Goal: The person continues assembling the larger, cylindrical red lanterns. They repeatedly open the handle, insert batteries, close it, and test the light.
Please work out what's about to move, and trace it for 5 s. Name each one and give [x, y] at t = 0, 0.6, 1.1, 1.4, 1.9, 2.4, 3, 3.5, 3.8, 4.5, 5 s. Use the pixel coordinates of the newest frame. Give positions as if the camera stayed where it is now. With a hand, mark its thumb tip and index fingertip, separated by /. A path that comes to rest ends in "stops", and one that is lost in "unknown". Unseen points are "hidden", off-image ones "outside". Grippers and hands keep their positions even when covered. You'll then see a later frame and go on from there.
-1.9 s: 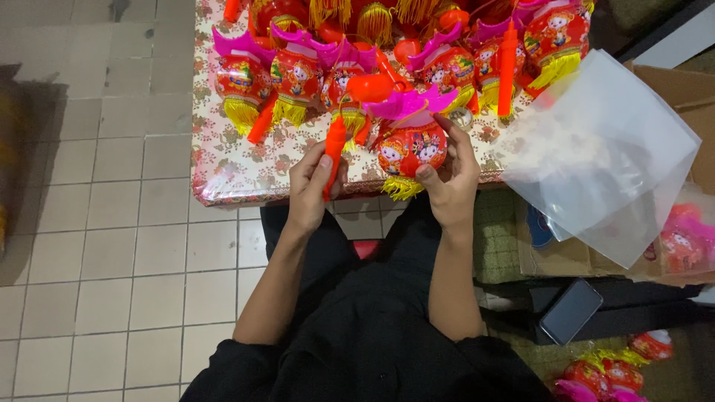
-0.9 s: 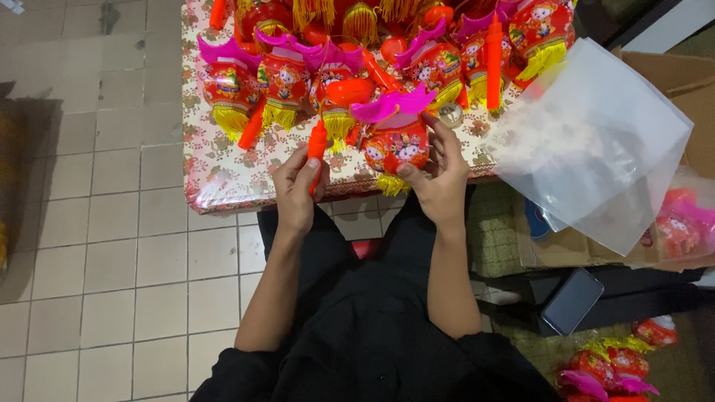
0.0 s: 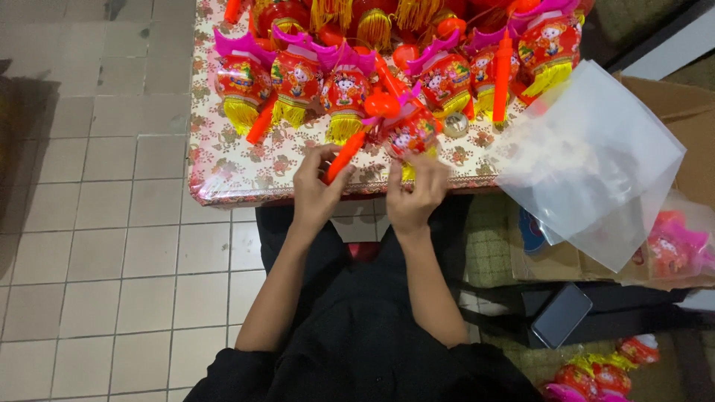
orange-red plastic handle tube: [342, 160] [358, 170] [360, 175] [359, 176] [362, 177] [364, 170] [357, 176] [358, 184] [340, 167] [343, 159] [347, 166]
orange-red conical handle cap: [360, 136] [377, 155] [379, 152] [379, 148] [381, 151] [377, 155] [376, 154] [377, 146] [370, 141] hidden hidden
small red plastic ball on a cord: [382, 105] [401, 125] [401, 119] [395, 116] [396, 122] [392, 124] [386, 118] [381, 108] [374, 107] [361, 136] [361, 136]
blue and white battery: hidden hidden hidden hidden hidden hidden hidden [363, 166] [343, 159] [354, 152] [360, 160]
left hand: [355, 167]/[341, 148] [361, 178]/[359, 166] [372, 186]/[354, 167] [347, 171]/[361, 162] [349, 170]/[367, 169] [356, 172]/[362, 167] [368, 180]/[360, 166] [352, 173]/[364, 167] [345, 165]/[347, 153] [353, 162]/[349, 141] [354, 166]/[356, 149]
right hand: [389, 161]/[403, 154] [365, 162]/[373, 166] [373, 154]/[377, 162] [378, 154]/[370, 159] [380, 157]/[366, 153] [364, 165]/[369, 152] [361, 164]/[369, 150] [376, 150]/[376, 129] [364, 148]/[383, 142] [362, 163]/[353, 145] [358, 162]/[358, 149]

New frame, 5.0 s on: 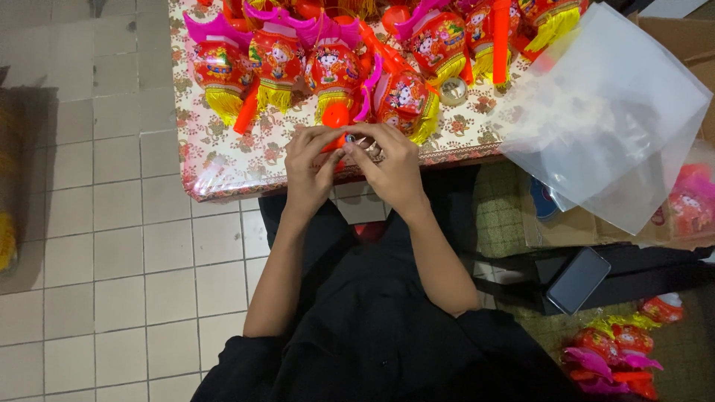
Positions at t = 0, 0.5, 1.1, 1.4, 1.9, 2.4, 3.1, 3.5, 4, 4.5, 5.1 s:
orange-red plastic handle tube: [336, 147] [327, 145] [378, 135] [365, 118] [365, 114] [323, 118] [302, 126] [301, 145] [295, 146] [290, 150] [288, 151]
orange-red conical handle cap: hidden [335, 164] [335, 164] [335, 164] [335, 164] [335, 164] [335, 164] [336, 155] [333, 134] [309, 135] [314, 135]
small red plastic ball on a cord: [336, 115] [336, 115] [336, 115] [336, 115] [336, 115] [336, 115] [336, 115] [336, 115] [350, 105] [348, 104] hidden
blue and white battery: [350, 140] [427, 112] [455, 94] stops
blue and white battery: hidden hidden hidden hidden hidden [484, 89] [460, 87] stops
left hand: [344, 147]/[344, 128] [335, 145]/[336, 123] [393, 148]/[403, 127] [388, 131]/[400, 129] [374, 131]/[396, 133] [339, 117]/[325, 94] [300, 124]/[313, 113] [307, 141]/[312, 121] [308, 153]/[304, 132] [301, 149]/[302, 136] [300, 148]/[302, 133]
right hand: [345, 143]/[344, 129] [440, 112]/[446, 107] [458, 108]/[459, 103] [400, 150]/[407, 125] [397, 148]/[398, 134] [479, 97]/[487, 90] [443, 109]/[442, 106] [357, 165]/[333, 168] [316, 148]/[315, 125] [310, 139]/[309, 132] [316, 142]/[314, 132]

